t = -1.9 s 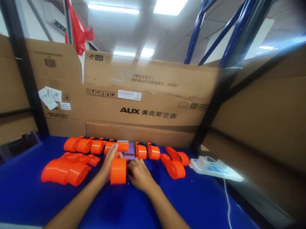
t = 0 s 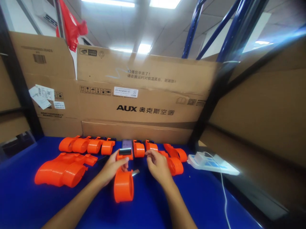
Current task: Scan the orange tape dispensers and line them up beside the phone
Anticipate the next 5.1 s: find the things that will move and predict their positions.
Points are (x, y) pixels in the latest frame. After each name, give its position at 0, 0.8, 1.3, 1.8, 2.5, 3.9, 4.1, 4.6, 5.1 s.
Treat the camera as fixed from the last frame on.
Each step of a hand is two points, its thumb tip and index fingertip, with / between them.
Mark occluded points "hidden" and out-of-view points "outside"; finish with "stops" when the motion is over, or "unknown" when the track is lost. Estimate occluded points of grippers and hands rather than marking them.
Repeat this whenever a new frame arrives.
orange tape dispenser: (124, 180) (122, 178) (122, 180) (123, 181) (123, 181) (122, 184) (121, 192) (121, 188) (118, 178)
left hand: (129, 158)/(127, 156) (127, 156)/(125, 155) (128, 157)/(127, 155) (129, 157)/(129, 155) (129, 157)/(129, 155) (128, 159)/(129, 149) (131, 164)/(130, 150) (131, 161)/(133, 152) (121, 148)/(125, 144)
right hand: (149, 157)/(144, 154) (141, 171)/(142, 165) (139, 161)/(140, 159) (139, 156)/(138, 155) (134, 160)/(136, 159) (138, 158)/(137, 149) (137, 158)/(132, 150) (133, 158)/(135, 158) (132, 160)/(133, 166)

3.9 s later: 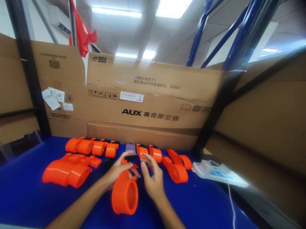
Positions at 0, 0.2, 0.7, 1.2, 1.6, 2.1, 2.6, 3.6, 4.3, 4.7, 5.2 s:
orange tape dispenser: (125, 188) (125, 196) (125, 192) (121, 182) (115, 172) (125, 179) (127, 172) (136, 168) (136, 169) (134, 169) (134, 157)
blue plastic cover: hidden hidden hidden hidden hidden (144, 157) (138, 155) (141, 154) (138, 156) (138, 161) (137, 162)
left hand: (132, 163)/(133, 153) (135, 169)/(134, 154) (135, 166)/(137, 156) (125, 152)/(129, 148) (113, 145)/(121, 141) (125, 153)/(128, 145) (124, 152)/(127, 147) (128, 155)/(126, 147) (129, 157)/(126, 147) (127, 160)/(126, 146) (129, 160)/(126, 150)
right hand: (142, 163)/(141, 153) (141, 163)/(136, 154) (137, 162)/(139, 162) (136, 164)/(136, 171) (127, 175)/(136, 182) (141, 158)/(137, 160) (139, 161)/(138, 153) (144, 160)/(142, 153) (141, 163)/(139, 154) (139, 167)/(139, 156) (137, 169)/(140, 154)

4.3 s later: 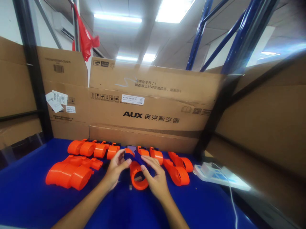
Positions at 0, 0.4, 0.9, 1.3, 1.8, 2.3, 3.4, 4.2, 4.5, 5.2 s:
orange tape dispenser: (137, 171) (136, 171) (136, 159) (133, 159) (143, 167) (135, 173) (178, 153) (171, 158) (169, 162) (170, 164)
orange tape dispenser: (178, 175) (178, 175) (178, 175) (178, 175) (178, 175) (178, 175) (178, 177) (158, 177) (136, 162) (135, 180)
blue plastic cover: (139, 158) (140, 163) (138, 164) (137, 163) (143, 155) (132, 156) hidden hidden hidden hidden
left hand: (130, 159)/(128, 149) (128, 162)/(127, 148) (131, 162)/(128, 152) (130, 159)/(126, 153) (125, 155)/(129, 150) (128, 156)/(127, 156) (181, 194)/(175, 172) (159, 192)/(164, 164) (135, 172)/(142, 154) (134, 158)/(133, 148)
right hand: (143, 165)/(141, 157) (140, 169)/(140, 158) (138, 171)/(141, 156) (137, 173)/(140, 156) (147, 163)/(146, 155) (138, 180)/(140, 157) (181, 150)/(179, 153) (170, 152)/(172, 161) (166, 154)/(173, 154) (140, 152)/(139, 155)

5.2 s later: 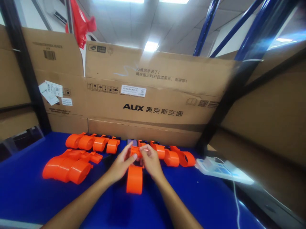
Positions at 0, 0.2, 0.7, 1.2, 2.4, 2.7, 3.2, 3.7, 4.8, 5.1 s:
orange tape dispenser: (135, 174) (127, 171) (126, 168) (129, 174) (128, 172) (127, 173) (127, 176) (117, 161) (128, 173) (131, 178)
metal cutter blade: (137, 174) (137, 174) (136, 173) (145, 150) (142, 147) (138, 147) (132, 147) (121, 139) (131, 146) (131, 147)
left hand: (134, 153)/(133, 142) (129, 147)/(129, 142) (126, 146)/(125, 147) (133, 152)/(133, 148) (130, 149)/(130, 146) (130, 150)/(131, 147) (132, 152)/(133, 149) (117, 140)/(118, 145) (129, 149)/(128, 145) (134, 155)/(132, 147)
right hand: (140, 146)/(140, 149) (139, 152)/(136, 155) (141, 173)/(138, 172) (145, 149)/(142, 147) (150, 147)/(147, 143) (147, 150)/(144, 145) (140, 155)/(137, 147) (132, 169)/(122, 162) (141, 155)/(140, 149) (140, 156)/(138, 147)

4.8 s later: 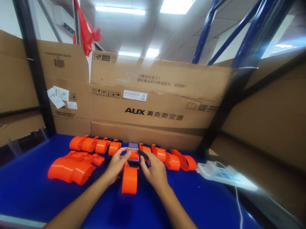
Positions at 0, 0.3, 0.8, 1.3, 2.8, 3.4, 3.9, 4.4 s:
orange tape dispenser: (130, 175) (133, 181) (128, 183) (127, 182) (128, 178) (128, 181) (128, 184) (130, 193)
black roller: (143, 155) (138, 154) (135, 156) (132, 155) (130, 153) (132, 154) (133, 156) hidden
left hand: (131, 152)/(130, 148) (136, 157)/(133, 150) (137, 160)/(136, 155) (135, 160)/(134, 154) (133, 155)/(131, 151) (135, 158)/(133, 153) (136, 160)/(134, 155) (138, 164)/(138, 152)
right hand: (142, 158)/(141, 152) (141, 159)/(139, 150) (139, 161)/(136, 153) (152, 180)/(151, 175) (139, 158)/(139, 155) (138, 162)/(138, 163) (139, 164)/(139, 166) (145, 157)/(141, 153)

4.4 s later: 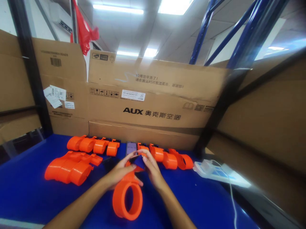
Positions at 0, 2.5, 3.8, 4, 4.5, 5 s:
orange tape dispenser: (128, 193) (130, 175) (130, 157) (133, 155) stops
blue plastic cover: hidden (134, 154) (139, 161) (138, 160) (136, 160) (136, 160)
left hand: (136, 164)/(136, 151) (127, 152)/(128, 147) (127, 160)/(126, 145) (130, 160)/(127, 146) (129, 157)/(124, 147) (128, 157)/(123, 148)
right hand: (143, 156)/(139, 152) (138, 158)/(137, 150) (136, 167)/(139, 151) stops

